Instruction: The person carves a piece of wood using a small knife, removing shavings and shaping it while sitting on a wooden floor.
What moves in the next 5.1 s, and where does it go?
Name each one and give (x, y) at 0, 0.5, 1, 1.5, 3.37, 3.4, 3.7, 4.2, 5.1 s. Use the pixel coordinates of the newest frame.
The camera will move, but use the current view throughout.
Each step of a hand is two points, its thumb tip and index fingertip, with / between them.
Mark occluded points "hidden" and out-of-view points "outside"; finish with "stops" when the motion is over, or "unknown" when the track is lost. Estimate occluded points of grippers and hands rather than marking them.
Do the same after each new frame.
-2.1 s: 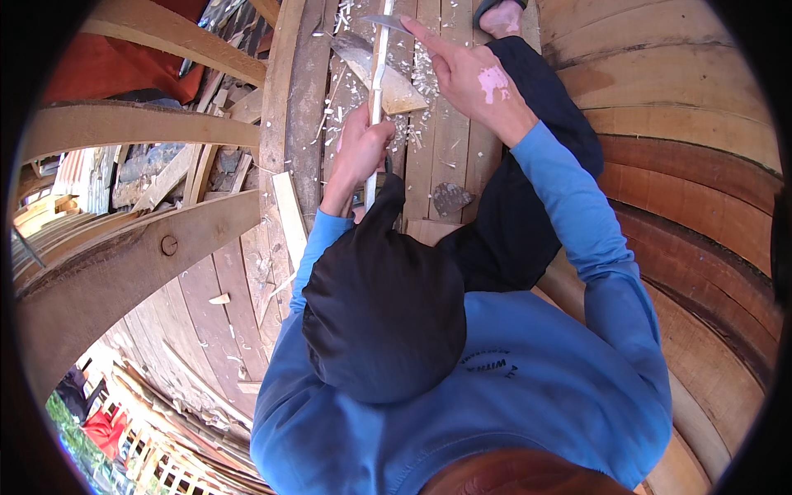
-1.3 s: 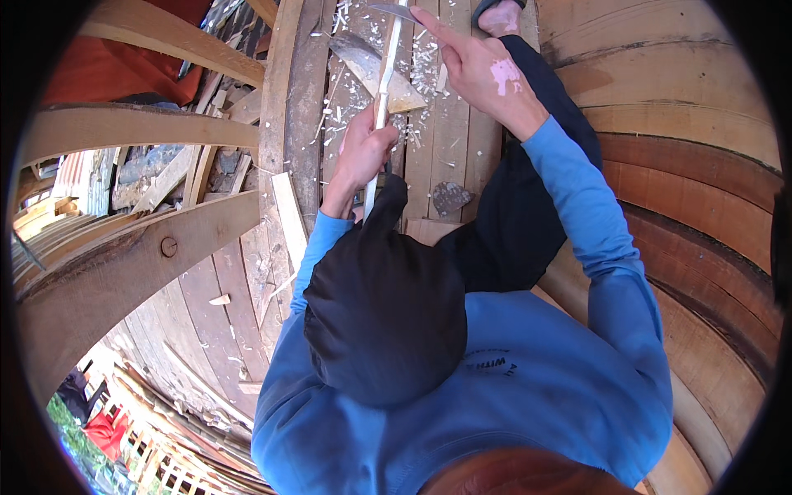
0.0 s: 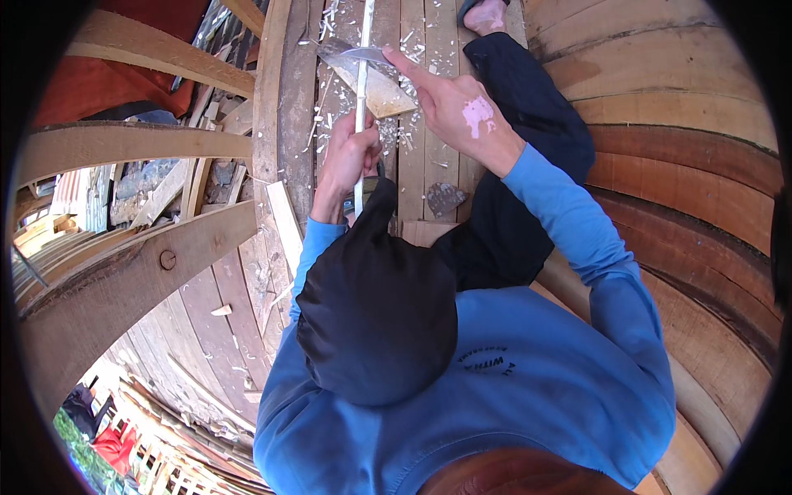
flat carved wooden piece: (361, 97) (364, 99) (363, 95) (332, 79) (379, 95) (379, 95) (374, 96) (371, 98) (368, 92)
small curved knife with wooden handle: (397, 61) (402, 7) (439, 44) (463, 71) (427, 45) (429, 46) (444, 54) (448, 61) (415, 38)
left hand: (376, 134)/(370, 132) (377, 135)/(371, 133) (372, 128)/(370, 122) (367, 98)/(338, 100) (404, 110)/(403, 122) (403, 110)/(402, 122) (401, 111)/(398, 121) (398, 109)/(396, 121) (385, 115)/(373, 121)
right hand: (424, 79)/(389, 37) (429, 37)/outside outside (445, 76)/(459, 56) (403, 53)/(418, 19) (406, 52)/(419, 20) (425, 60)/(436, 30) (427, 65)/(440, 33) (430, 61)/(407, 27)

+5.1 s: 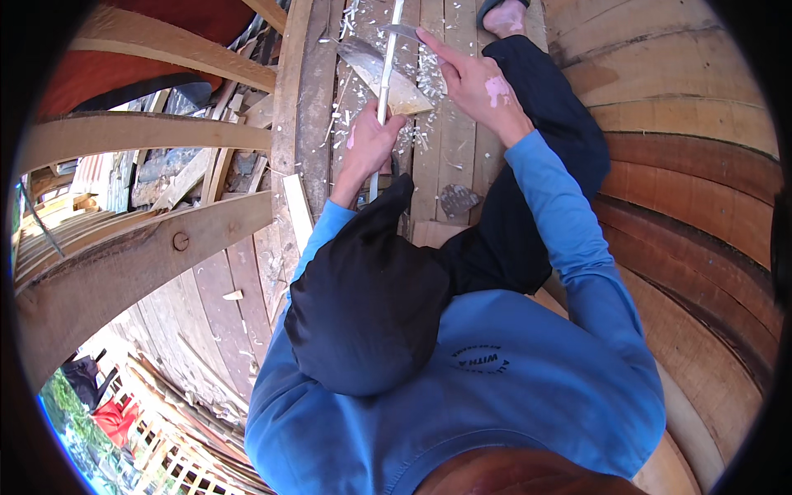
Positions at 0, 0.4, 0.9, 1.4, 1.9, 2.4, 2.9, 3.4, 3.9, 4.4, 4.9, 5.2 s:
flat carved wooden piece: (384, 93) (373, 90) (370, 90) (368, 91) (375, 92) (383, 96) (380, 96) (383, 97) (362, 86) (388, 93) (397, 93) (394, 98)
small curved knife with wooden handle: (428, 41) (419, 47) (409, 49) (399, 66) (411, 46) (420, 34) (423, 26) (419, 41) (465, 73) (441, 44) (487, 32) (498, 34)
left hand: (400, 116)/(388, 122) (385, 116)/(370, 119) (381, 116)/(368, 123) (380, 116)/(368, 123) (387, 121)/(380, 127) (391, 127)/(383, 132) (390, 128)/(386, 132) (390, 132)/(386, 136) (379, 98)/(358, 111) (395, 113)/(397, 117) (399, 120)/(398, 125) (409, 124)/(397, 120)
right hand: (444, 64)/(421, 30) (438, 73)/(408, 36) (427, 79)/(398, 44) (423, 82)/(393, 48) (431, 67)/(403, 32) (438, 58)/(412, 22) (444, 52)/(414, 14) (447, 54)/(419, 24) (455, 79)/(454, 64) (396, 63)/outside (443, 2)/outside outside

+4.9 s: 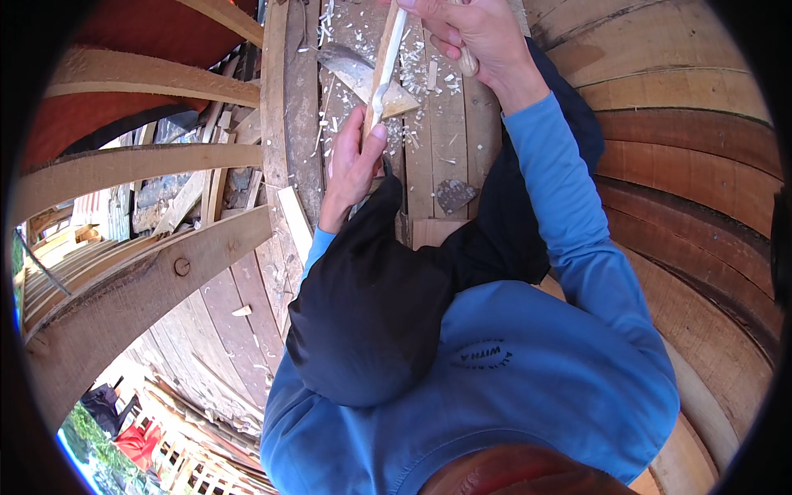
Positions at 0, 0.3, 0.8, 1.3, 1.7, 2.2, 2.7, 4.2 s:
flat carved wooden piece: (376, 97) (375, 101) (356, 96) (349, 92) (337, 96) (306, 84) (267, 114) (345, 95)
small curved knife with wooden handle: (460, 22) (472, 24) (442, 23) (389, 61) (383, 74) (404, 105) (431, 97) (367, 70)
left hand: (382, 123)/(383, 128) (393, 126)/(381, 122) (365, 109)/(371, 121) (363, 106)/(370, 120) (365, 111)/(356, 120) (374, 94)/(323, 96) (294, 94)/(289, 115) (362, 125)/(360, 124)
right hand: outside outside (435, 33)/outside (420, 87)/(385, 53) (412, 96)/(374, 65) (406, 114)/(400, 57) (431, 105)/(431, 52) (400, 95)/(357, 62)

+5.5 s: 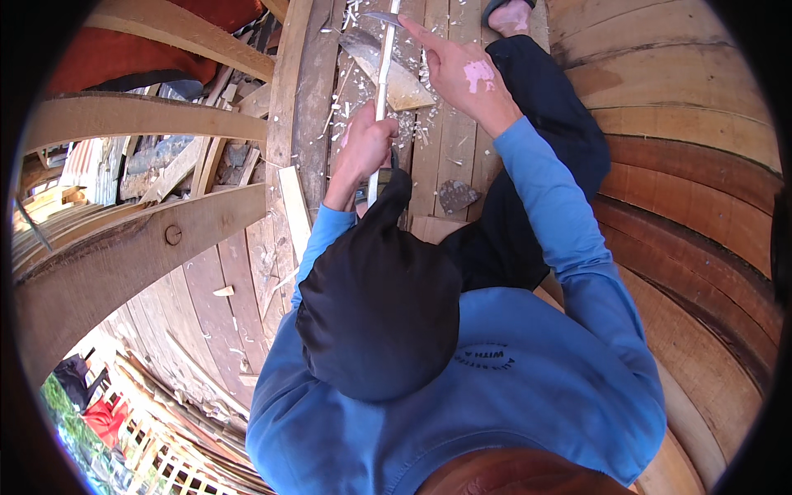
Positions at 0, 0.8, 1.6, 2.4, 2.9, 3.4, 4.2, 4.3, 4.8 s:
small curved knife with wooden handle: (412, 27) (437, 4) (420, 45) (402, 48) (427, 62) (448, 75) (440, 43) stops
left hand: (388, 127)/(386, 127) (389, 122)/(388, 117) (388, 125)/(388, 122) (378, 123)/(376, 118) (388, 120)/(385, 116) (385, 129)/(388, 110) (378, 134)/(430, 121) stops
right hand: (431, 54)/(401, 20) (453, 30)/outside (445, 81)/(411, 39) (426, 72)/(394, 37) (445, 25)/outside (454, 57)/(450, 35) (402, 60)/(431, 5) (404, 62)/(435, 6) (407, 61)/(428, 10)

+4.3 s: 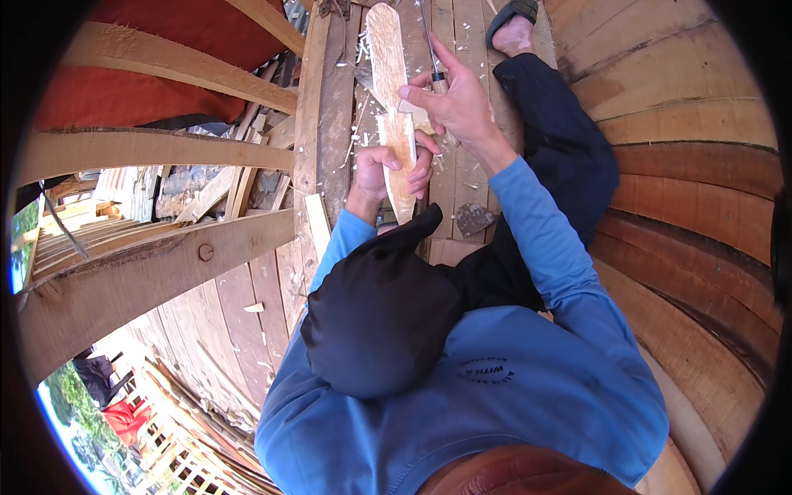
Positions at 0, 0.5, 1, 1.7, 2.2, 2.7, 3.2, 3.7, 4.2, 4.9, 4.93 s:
flat carved wooden piece: (392, 113) (391, 110) (396, 120) (406, 117) (386, 106) (387, 106) (387, 112) (382, 111) (375, 114) (390, 117) (389, 119)
small curved knife with wooden handle: (437, 74) (436, 74) (432, 59) (474, 18) (493, 56) (490, 74) (494, 83) (446, 68) (403, 74) (413, 52) (410, 57)
left hand: (387, 163)/(436, 149) (388, 156)/(434, 151) (383, 169)/(423, 175) (416, 150)/(410, 144) (385, 118)/(422, 118) (383, 117)/(411, 126) (381, 120)/(402, 137) (393, 129)/(390, 131) (392, 143)/(387, 140) (398, 151)/(394, 145) (397, 151)/(393, 146)
right hand: (402, 96)/(428, 38) (404, 95)/(422, 42) (409, 78)/(404, 35) (436, 22)/outside (481, 54)/(488, 22) (487, 84)/(484, 48) (490, 90)/(499, 58) (454, 84)/(433, 53) (426, 92)/(396, 65) (437, 79)/(400, 48) (436, 84)/(398, 53)

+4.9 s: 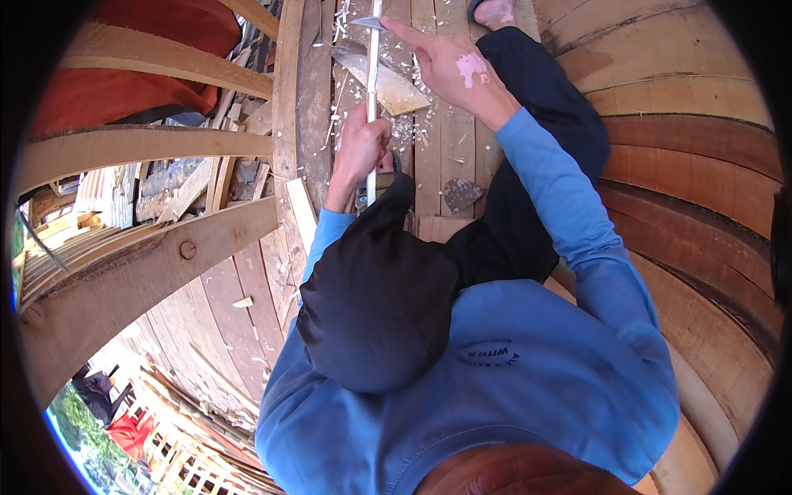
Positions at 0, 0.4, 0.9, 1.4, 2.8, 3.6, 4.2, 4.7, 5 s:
flat carved wooden piece: (372, 93) (371, 92) (359, 90) (368, 87) (354, 83) (351, 94) (368, 85) (381, 87) (390, 89)
small curved knife with wooden handle: (395, 28) (394, 46) (375, 35) hidden (383, 43) (363, 32) (442, 20) (425, 37) (415, 43)
left hand: (382, 126)/(378, 121) (382, 124)/(379, 119) (378, 122)/(369, 118) (383, 114)/(378, 112) (367, 100)/(358, 99) (361, 114)/(359, 115) (380, 95)/(397, 108) (387, 98)/(414, 113) (387, 101)/(418, 117)
right hand: (422, 55)/(382, 24) (423, 61)/(382, 28) (406, 54)/(365, 24) (447, 14)/outside (409, 65)/(374, 33) (391, 51)/(353, 25) (429, 23)/outside (408, 38)/outside (404, 44)/outside

